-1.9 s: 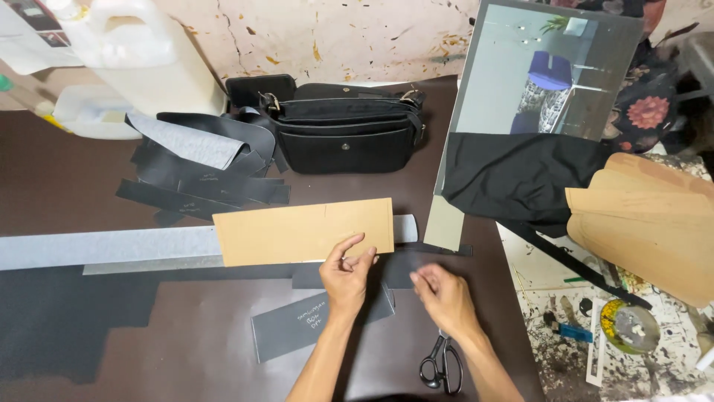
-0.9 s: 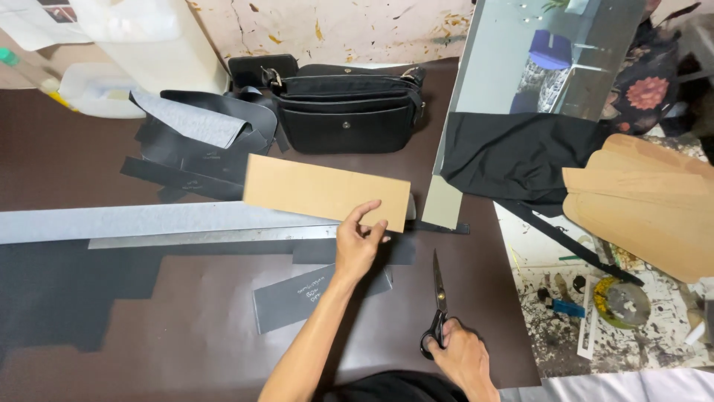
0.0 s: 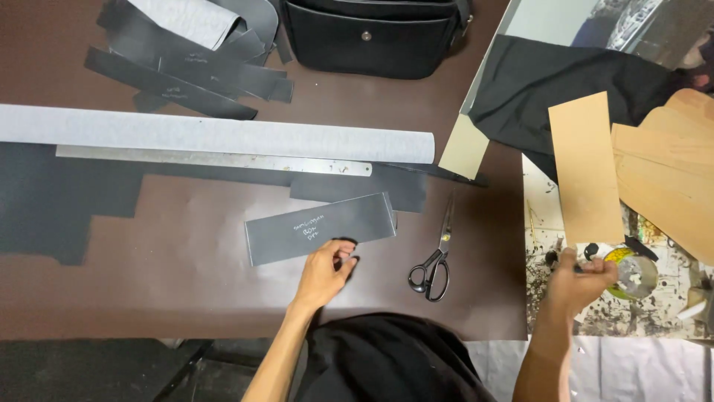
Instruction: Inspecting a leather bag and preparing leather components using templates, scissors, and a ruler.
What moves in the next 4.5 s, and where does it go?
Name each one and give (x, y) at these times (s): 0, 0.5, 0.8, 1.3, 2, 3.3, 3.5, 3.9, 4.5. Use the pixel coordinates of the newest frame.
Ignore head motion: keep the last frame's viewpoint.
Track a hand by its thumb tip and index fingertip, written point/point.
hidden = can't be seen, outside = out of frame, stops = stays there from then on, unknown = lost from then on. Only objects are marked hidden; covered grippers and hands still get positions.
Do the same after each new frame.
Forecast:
black-handled scissors: (440, 255) (439, 260) (444, 284) (411, 281) (396, 264) (385, 283) (387, 284) (389, 284) (390, 279)
black rectangular leather panel with writing: (320, 228) (320, 228) (320, 228) (320, 228) (308, 167) (342, 164) stops
left hand: (355, 260)/(355, 247) (374, 272)/(372, 255) (368, 268)/(367, 259) (377, 262)/(379, 253) (366, 171)/(343, 143) (358, 184)/(328, 152) stops
right hand: (560, 247)/(590, 252) (431, 282)/(445, 279) (440, 317)/(440, 307) (416, 306)/(440, 326) (394, 285)/(382, 287) (368, 282)/(369, 276) stops

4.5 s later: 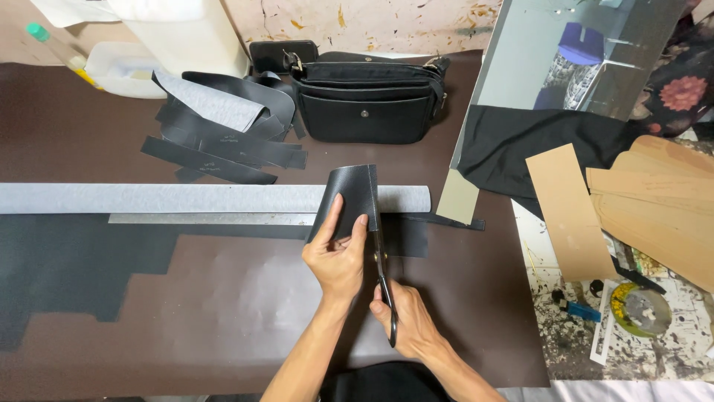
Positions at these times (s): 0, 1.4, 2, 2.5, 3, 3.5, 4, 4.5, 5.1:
black-handled scissors: (383, 277) (391, 266) (389, 267) (394, 263) (395, 262) (396, 261) (396, 261) (400, 257) (460, 219)
black rectangular leather panel with writing: (349, 202) (361, 205) (360, 205) (367, 211) (367, 211) (367, 208) (369, 209) (373, 215) (386, 244)
left hand: (362, 219)/(338, 195) (375, 224)/(351, 202) (374, 224)/(350, 201) (381, 231)/(359, 208) (382, 231)/(360, 207) (382, 229)/(361, 205) (383, 229)/(361, 206) (387, 235)/(367, 210) (400, 277)/(369, 230)
right hand: (375, 304)/(379, 307) (378, 293)/(384, 297) (377, 291)/(383, 300) (381, 285)/(385, 296) (380, 286)/(385, 296) (381, 282)/(386, 297) (382, 281)/(389, 299) (385, 279)/(390, 298) (410, 253)/(425, 261)

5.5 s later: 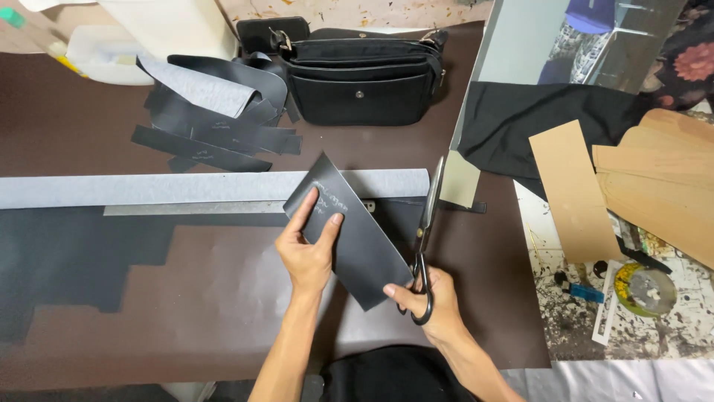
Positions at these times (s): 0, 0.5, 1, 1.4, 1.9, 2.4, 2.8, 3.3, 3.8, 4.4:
black-handled scissors: (424, 243) (415, 269) (424, 242) (412, 270) (392, 290) (394, 289) stops
black rectangular leather panel with writing: (350, 232) (337, 202) (355, 271) (345, 255) (336, 238) (338, 237) stops
left hand: (339, 217)/(316, 193) (340, 235)/(339, 210) (350, 284)/(372, 263) (338, 267)/(366, 243) (328, 251)/(353, 224) (330, 251)/(355, 222) stops
right hand: (385, 289)/(412, 293) (394, 307)/(411, 303) (389, 287)/(412, 291) (410, 299)/(409, 310) (392, 330)/(401, 331) (392, 327)/(401, 329) (390, 325)/(402, 328) stops

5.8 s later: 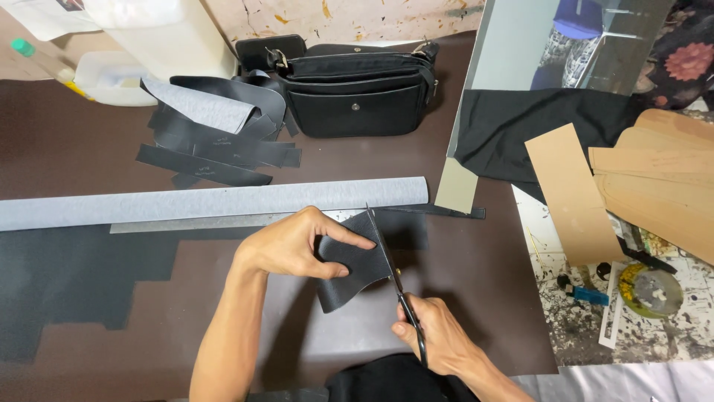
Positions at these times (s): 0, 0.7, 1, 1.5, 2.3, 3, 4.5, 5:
black-handled scissors: (400, 290) (402, 289) (401, 286) (415, 277) (421, 310) stops
black rectangular leather panel with writing: (354, 259) (356, 260) (358, 265) (361, 246) (359, 222) (401, 219) (384, 228) (388, 232)
left hand: (346, 274)/(372, 248) (349, 275)/(376, 250) (351, 279)/(378, 254) (358, 262)/(354, 190) (354, 218)/(352, 217) (310, 217)/(311, 206) (277, 236)/(266, 220) (275, 240)/(261, 224)
right hand: (391, 322)/(405, 325) (394, 319)/(411, 327) (393, 319)/(407, 326) (405, 300)/(431, 307) (402, 292)/(398, 242) (464, 227)/(485, 202) (484, 218)/(495, 194) (489, 220)/(498, 199)

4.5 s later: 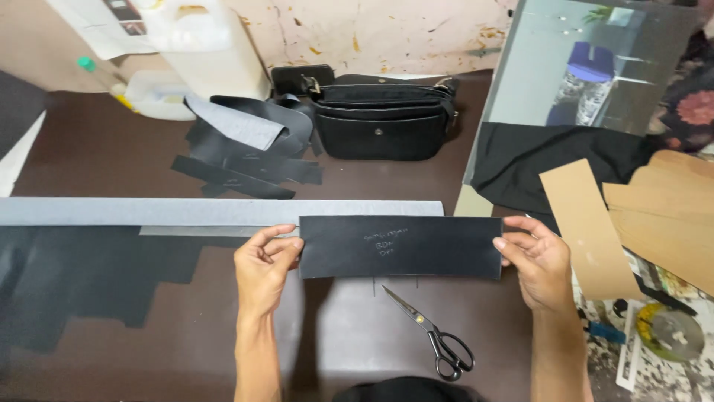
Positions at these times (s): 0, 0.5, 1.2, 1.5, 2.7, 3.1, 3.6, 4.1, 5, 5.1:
black-handled scissors: (432, 332) (432, 332) (432, 332) (432, 332) (432, 332) (439, 332) (438, 300) (446, 327) stops
black rectangular leather panel with writing: (399, 247) (404, 250) (404, 251) (406, 252) (337, 294) (337, 294) (337, 294) (329, 301) (270, 271) (256, 235)
left hand: (300, 245)/(290, 229) (300, 247)/(287, 232) (299, 250)/(287, 234) (300, 250)/(288, 235) (234, 312)/(212, 306) (225, 317)/(208, 308) stops
right hand: (497, 242)/(508, 220) (502, 245)/(511, 225) (504, 248)/(513, 228) (505, 249)/(514, 228) (425, 317)/(438, 287) (441, 339)/(450, 322) (420, 316)/(433, 303) (386, 316)/(392, 308) (243, 246)/(228, 250) (235, 204)/(233, 202)

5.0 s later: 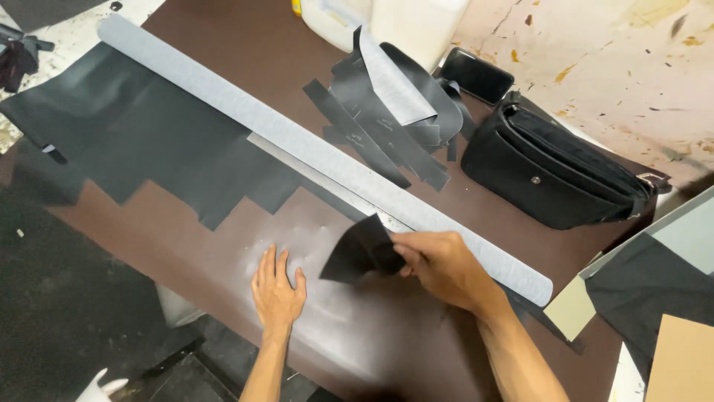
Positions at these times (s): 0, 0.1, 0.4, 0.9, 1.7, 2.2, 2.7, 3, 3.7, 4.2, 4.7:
black rectangular leather panel with writing: (361, 251) (362, 207) (381, 103) stops
long steel ruler: (340, 192) (340, 192) (340, 192) (340, 192) (340, 192) (353, 199) (343, 200) (330, 232) (327, 250) (311, 238) (316, 226)
long black leather strip: (530, 310) (530, 310) (530, 310) (530, 310) (530, 310) (424, 233) (409, 224) (403, 240) (382, 273) (358, 244) (371, 229)
left hand: (297, 270)/(285, 252) (297, 270)/(286, 252) (299, 269)/(286, 250) (302, 267)/(290, 248) (305, 269)/(291, 250) (300, 269)/(288, 248) (327, 233)/(332, 225) (329, 209)/(330, 209) (284, 194)/(317, 191) (269, 173)/(274, 175) (272, 173)/(274, 167)
right hand: (406, 247)/(388, 241) (422, 202)/(415, 194) (486, 175)/(494, 161) (445, 352)/(444, 345) (473, 283)/(485, 265) (456, 269)/(455, 255) (449, 280)/(446, 262) (448, 299)/(448, 283) (441, 336)/(445, 329) (433, 333)/(436, 314) (460, 313)/(465, 295)

